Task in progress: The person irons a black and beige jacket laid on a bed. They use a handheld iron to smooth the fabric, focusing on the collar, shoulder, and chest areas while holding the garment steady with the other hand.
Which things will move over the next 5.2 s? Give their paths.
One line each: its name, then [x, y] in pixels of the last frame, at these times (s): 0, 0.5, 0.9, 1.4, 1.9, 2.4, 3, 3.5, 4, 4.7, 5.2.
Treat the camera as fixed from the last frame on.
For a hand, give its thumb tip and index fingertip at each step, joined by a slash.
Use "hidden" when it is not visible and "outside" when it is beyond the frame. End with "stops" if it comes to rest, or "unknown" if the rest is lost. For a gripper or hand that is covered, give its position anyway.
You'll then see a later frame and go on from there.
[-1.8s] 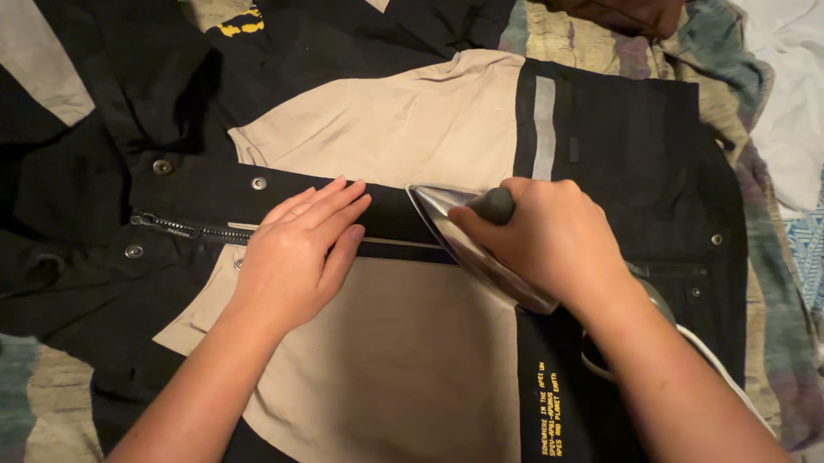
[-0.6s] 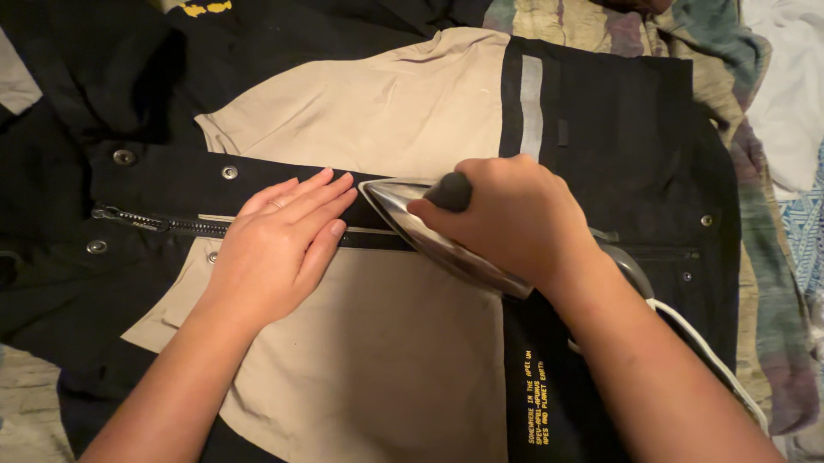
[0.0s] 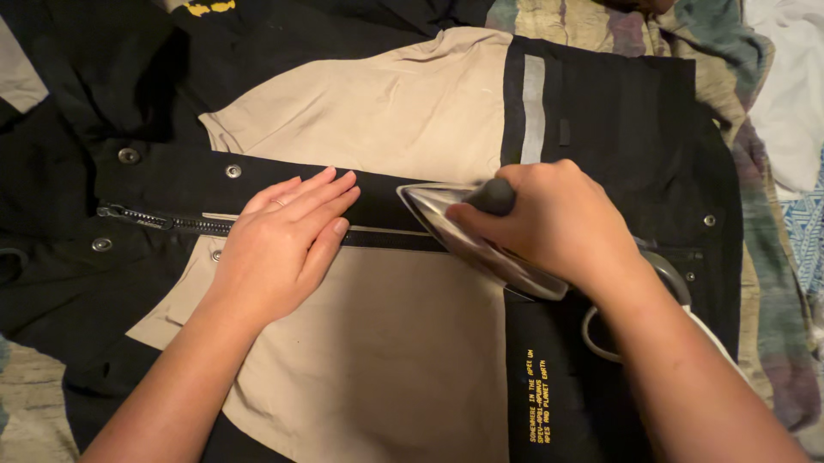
grey and steel clothes iron: [525, 250] [474, 247] [481, 285] [487, 298] [521, 298] [522, 280] [525, 284] [521, 265] [521, 325] [522, 263] [541, 335]
left hand: [340, 222]/[351, 193] [343, 224]/[350, 189] [345, 223]/[352, 188] [347, 222]/[354, 188] [356, 231]/[363, 191] [420, 247]/[429, 201] [420, 245]/[434, 201] [420, 244]/[436, 200] [418, 242]/[435, 200] [422, 242]/[443, 207] [421, 239]/[444, 211]
right hand: [452, 211]/[501, 214] [404, 188]/[464, 207] [428, 228]/[471, 233] [457, 235]/[480, 197] [501, 227]/[529, 224] [500, 195]/[514, 194] [499, 206]/[512, 212] [499, 176]/[511, 188] [493, 253]/[503, 255] [507, 178]/[521, 182] [514, 261]/[527, 258]

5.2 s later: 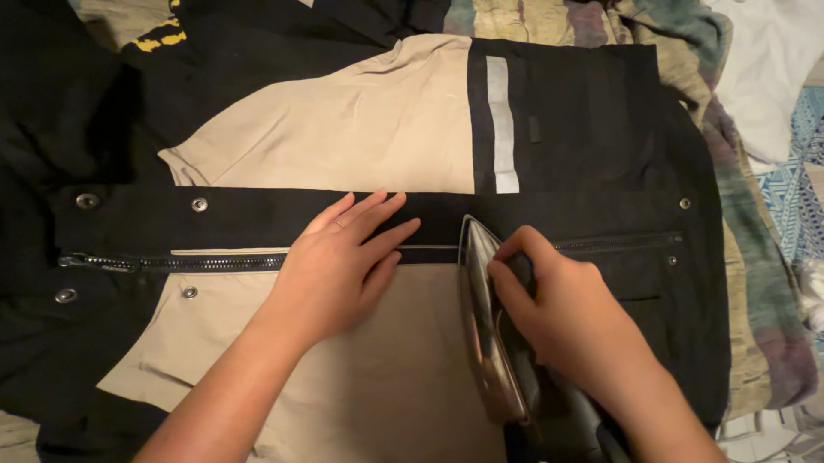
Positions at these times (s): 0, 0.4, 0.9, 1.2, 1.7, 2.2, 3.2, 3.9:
grey and steel clothes iron: [525, 341] [516, 313] [499, 260] [515, 284] [556, 341] [563, 340] [518, 247] [545, 292]
right hand: [489, 267]/[504, 261] [482, 231]/[495, 227] [472, 171]/[485, 177] [482, 202]/[499, 207] [515, 274]/[525, 266] [522, 265]/[533, 253] [491, 155]/[499, 160] [503, 210]/[523, 221]

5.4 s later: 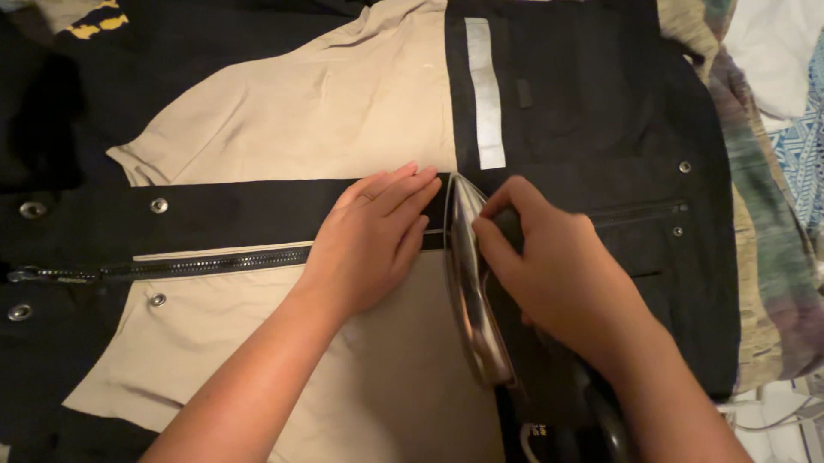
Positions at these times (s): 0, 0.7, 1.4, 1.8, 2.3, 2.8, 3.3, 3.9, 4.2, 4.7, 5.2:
grey and steel clothes iron: [518, 302] [504, 267] [515, 282] [521, 286] [535, 296] [533, 280] [547, 295] [556, 291] [567, 304] [564, 278] [583, 308]
left hand: [422, 220]/[434, 183] [422, 222]/[435, 184] [420, 221]/[433, 183] [420, 221]/[432, 184] [420, 221]/[432, 186] [420, 221]/[432, 186] [419, 219]/[432, 185] [420, 218]/[431, 185] [427, 226]/[444, 187] [469, 230]/[482, 190] [469, 222]/[478, 188]
right hand: [480, 226]/[494, 228] [462, 179]/[483, 187] [472, 198]/[494, 199] [478, 203]/[501, 206] [503, 216]/[516, 215] [498, 198]/[517, 201] [522, 212]/[534, 213] [536, 214]/[547, 215] [550, 230]/[559, 229] [540, 192]/[556, 198] [562, 235]/[569, 231]

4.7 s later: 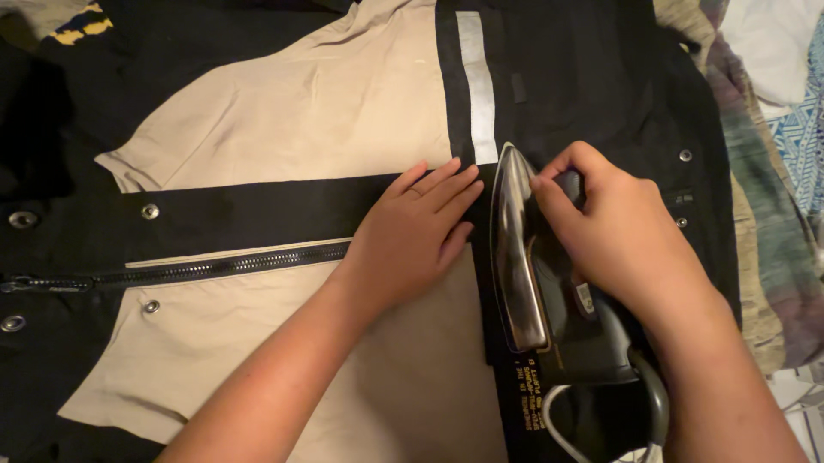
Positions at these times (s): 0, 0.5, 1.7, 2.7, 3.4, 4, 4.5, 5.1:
grey and steel clothes iron: [560, 273] [581, 303] [582, 282] [586, 284] [584, 287] [579, 273] [585, 290] [594, 287]
right hand: [534, 186]/[550, 192] [557, 229]/[565, 225] [561, 209]/[569, 207] [555, 207]/[566, 210] [553, 217]/[564, 218] [551, 201]/[558, 201] [555, 230]/[564, 225] [565, 216]/[573, 215]

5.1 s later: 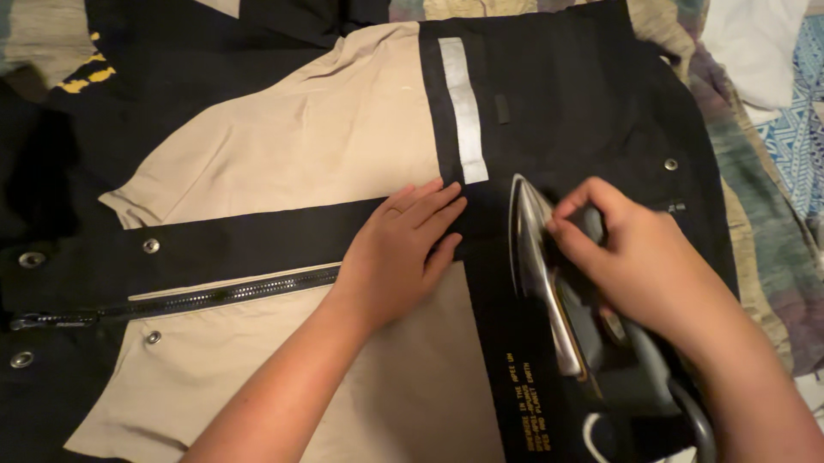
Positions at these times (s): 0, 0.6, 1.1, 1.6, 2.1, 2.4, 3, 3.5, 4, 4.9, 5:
grey and steel clothes iron: [590, 301] [607, 319] [594, 262] [609, 292] [616, 314] [621, 314] [621, 304] [612, 282] [623, 312] [621, 279] [623, 279]
left hand: [452, 238]/[460, 204] [455, 237]/[461, 204] [457, 238]/[463, 204] [460, 239]/[468, 203] [493, 245]/[518, 198] [502, 234]/[516, 198] stops
right hand: [556, 232]/[565, 230] [572, 255]/[581, 250] [562, 181]/[572, 182] [578, 226]/[585, 223] [575, 250]/[588, 248] [591, 242]/[598, 237] [582, 234]/[596, 233] [581, 214]/[590, 213] [598, 242]/[605, 238] [601, 197]/[616, 198] [611, 200]/[627, 199]

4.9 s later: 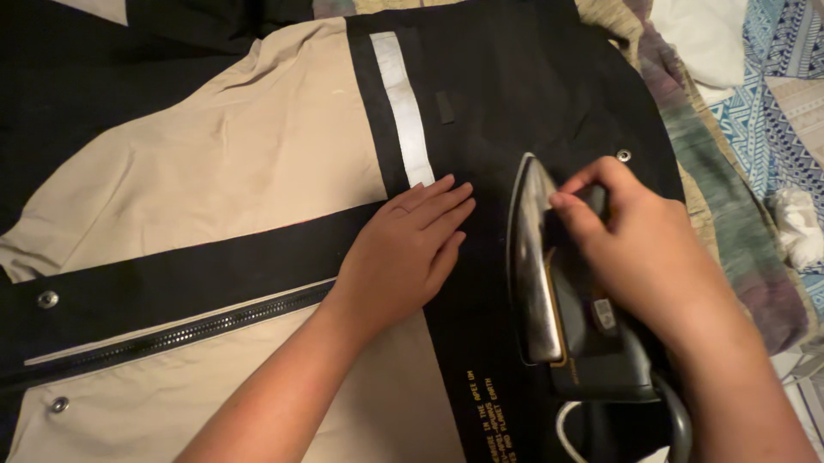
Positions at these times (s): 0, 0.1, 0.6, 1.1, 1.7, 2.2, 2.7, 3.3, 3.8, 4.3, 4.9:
grey and steel clothes iron: [582, 283] [584, 281] [590, 289] [597, 267] [624, 253] [613, 296] [616, 259] [626, 287] [633, 274] [614, 291] [606, 250]
right hand: [556, 198]/[572, 196] [567, 199]/[584, 196] [572, 210]/[589, 207] [594, 184]/[619, 183] [625, 170]/[638, 173] [605, 213]/[626, 214] [611, 172]/[630, 178] [643, 203]/[674, 208] [642, 186]/[659, 194] [605, 208]/[623, 210] [590, 162]/[607, 164]

